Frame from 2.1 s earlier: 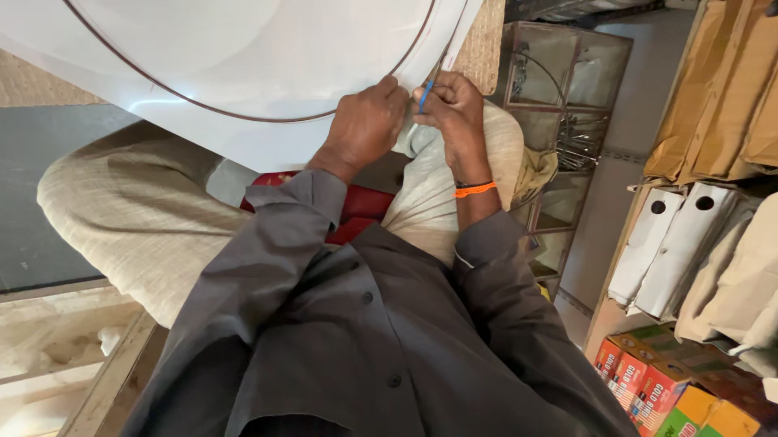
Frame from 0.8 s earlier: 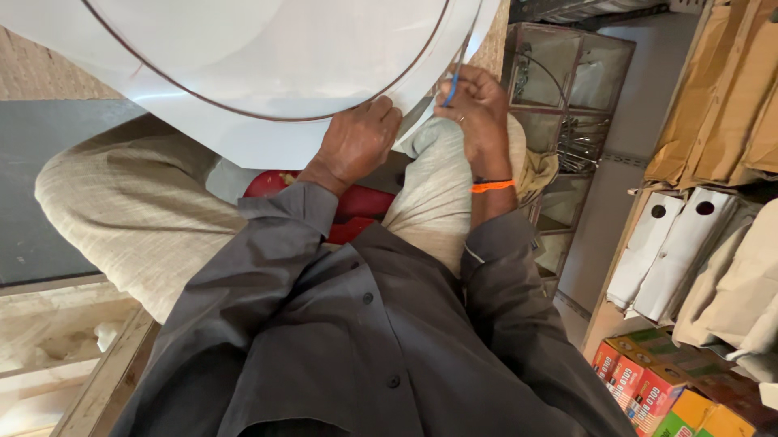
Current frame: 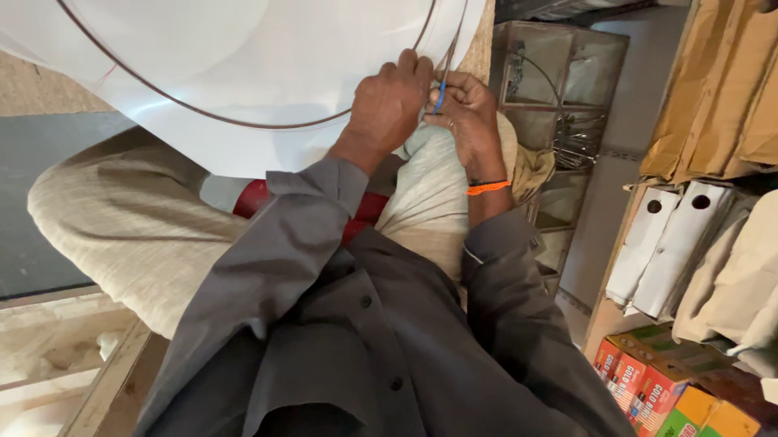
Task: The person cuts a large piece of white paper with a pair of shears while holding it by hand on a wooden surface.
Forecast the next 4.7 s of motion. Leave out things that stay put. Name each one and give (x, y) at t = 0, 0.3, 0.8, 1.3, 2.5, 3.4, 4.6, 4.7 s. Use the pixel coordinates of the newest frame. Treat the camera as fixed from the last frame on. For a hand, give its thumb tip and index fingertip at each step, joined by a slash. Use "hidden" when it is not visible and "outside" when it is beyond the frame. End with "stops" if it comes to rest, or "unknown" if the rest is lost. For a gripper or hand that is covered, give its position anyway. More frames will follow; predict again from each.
large white paper sheet: (253, 70) (255, 67) (255, 63) (256, 65) (262, 62) (268, 63) stops
blue-handled shears: (446, 73) (446, 70) (449, 66) (457, 62) stops
large brown metal ring: (249, 124) (248, 119) (248, 116) (249, 116) (256, 112) (264, 114) stops
left hand: (417, 88)/(418, 77) (418, 89)/(416, 79) (415, 88)/(415, 82) (413, 93)/(414, 87) (399, 101)/(404, 96) (423, 83)/(428, 78) (411, 108)/(418, 104) (408, 106)/(411, 104)
right hand: (433, 91)/(436, 76) (433, 88)/(437, 74) (437, 80)/(444, 69) (447, 80)/(452, 68) (452, 80)/(457, 65) (449, 72)/(454, 60) (454, 74)/(460, 61) (454, 78)/(459, 62)

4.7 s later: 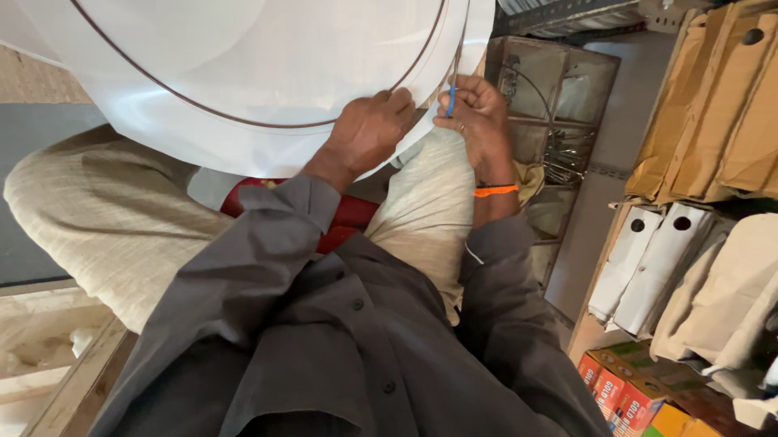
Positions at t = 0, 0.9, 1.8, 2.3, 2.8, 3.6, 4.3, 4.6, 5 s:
large white paper sheet: (265, 70) (266, 64) (264, 65) (263, 68) (261, 62) (252, 59) stops
blue-handled shears: (455, 78) (454, 66) (458, 69) (460, 66) (457, 72) (458, 54) stops
left hand: (401, 121)/(404, 119) (412, 99)/(420, 95) (409, 106)/(414, 105) (403, 117)/(406, 112) (391, 124)/(399, 115) (426, 89)/(426, 82) (410, 95)/(416, 91) (414, 95)/(416, 89) (407, 105)/(410, 101)
right hand: (447, 96)/(452, 80) (445, 80)/(449, 69) (448, 85)/(455, 71) (451, 85)/(457, 68) (448, 93)/(449, 75) (447, 69)/(449, 60) (450, 70)/(456, 57) (445, 72)/(456, 57) (447, 70)/(467, 56)

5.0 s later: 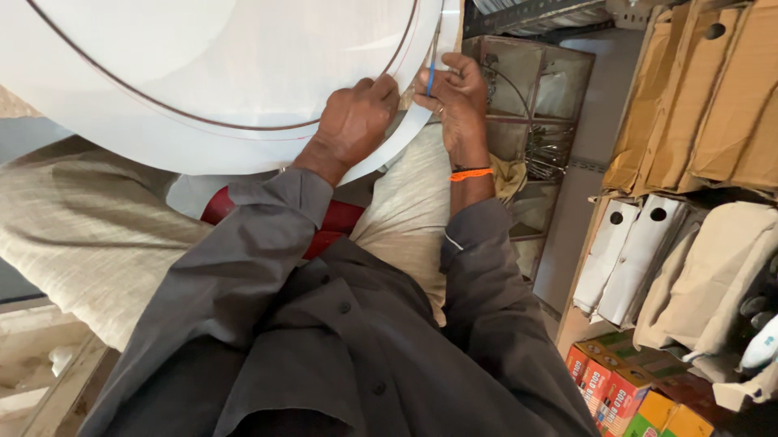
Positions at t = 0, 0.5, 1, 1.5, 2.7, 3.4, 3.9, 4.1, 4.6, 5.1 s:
left hand: (385, 108)/(388, 103) (368, 128)/(377, 113) (397, 93)/(398, 75) (397, 90)/(399, 87) (382, 117)/(387, 113) (404, 87)/(404, 79) (393, 97)/(396, 92) (392, 99)/(394, 95) (380, 112)/(384, 109) (377, 123)/(382, 119)

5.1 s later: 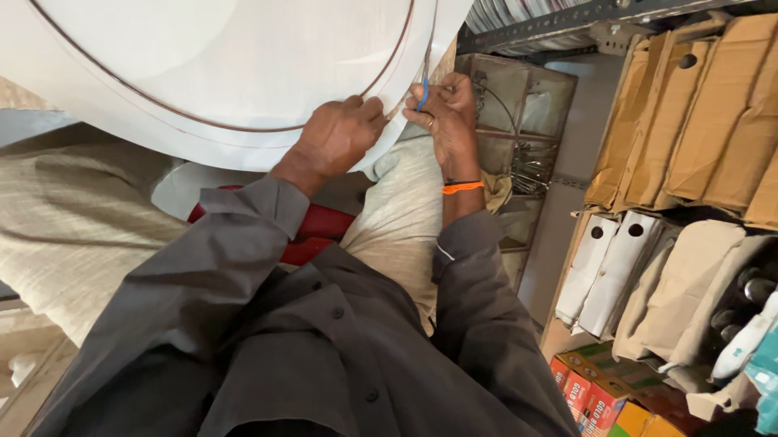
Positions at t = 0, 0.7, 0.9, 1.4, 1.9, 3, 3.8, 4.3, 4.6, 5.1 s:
large white paper sheet: (226, 68) (223, 71) (218, 70) (214, 66) (218, 70) (225, 70) (239, 58) (240, 57) (237, 61) (237, 65)
large brown metal ring: (226, 126) (221, 134) (216, 133) (214, 123) (217, 126) (220, 126) (231, 105) (231, 104) (229, 108) (232, 115)
left hand: (373, 129)/(377, 125) (371, 137)/(378, 129) (358, 139)/(362, 137) (390, 90)/(387, 85) (381, 103)/(381, 101) (370, 122)/(374, 118) (373, 101)/(380, 86) (386, 92)/(387, 92) (377, 102)/(377, 102) (374, 111)/(374, 111)

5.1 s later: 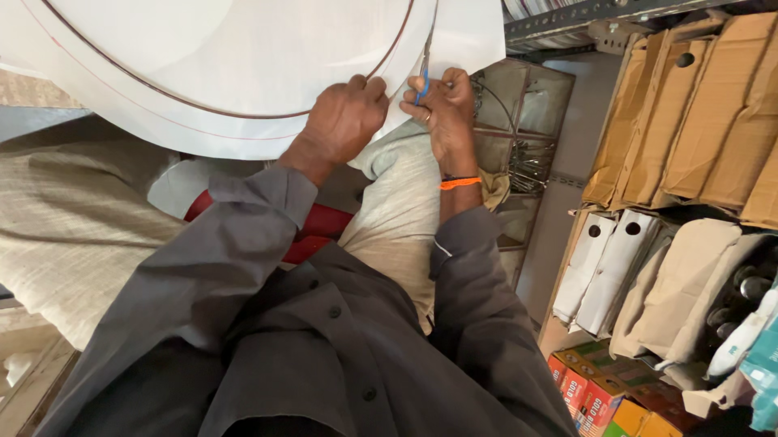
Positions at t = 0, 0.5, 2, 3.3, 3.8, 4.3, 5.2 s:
blue-handled shears: (425, 68) (406, 96) (409, 94) (420, 84) (415, 79) (411, 76) (418, 66)
left hand: (371, 109)/(371, 109) (375, 108)/(379, 102) (379, 115)/(379, 112) (370, 126)/(369, 124) (349, 133)/(351, 129) (378, 102)/(378, 100) (366, 122)/(374, 117)
right hand: (422, 79)/(442, 78) (398, 116)/(416, 112) (401, 113)/(423, 103) (412, 101)/(438, 97) (408, 94)/(433, 93) (405, 90)/(431, 91) (412, 82)/(438, 83)

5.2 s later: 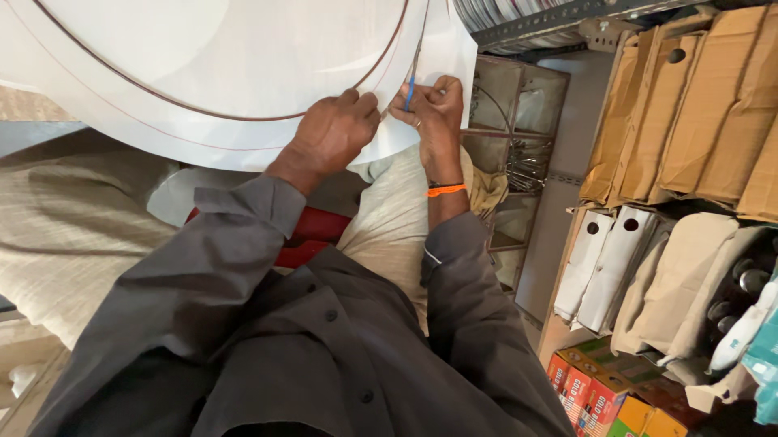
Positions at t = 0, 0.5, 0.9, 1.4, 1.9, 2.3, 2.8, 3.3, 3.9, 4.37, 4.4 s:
large white paper sheet: (224, 68) (227, 63) (225, 63) (218, 62) (218, 52) (219, 57) (215, 54) (218, 60) (219, 54) (224, 44) (222, 43)
large brown metal ring: (221, 115) (226, 103) (222, 108) (217, 106) (224, 84) (220, 92) (219, 88) (220, 97) (220, 93) (242, 98) (240, 95)
left hand: (362, 126)/(370, 121) (344, 127)/(346, 125) (352, 134)/(353, 132) (342, 139)/(342, 137) (356, 94)/(360, 83) (365, 103)/(366, 98) (353, 100)/(354, 95) (345, 112)/(345, 111) (331, 124)/(336, 117) (317, 89)/(323, 75) (315, 91)/(321, 78)

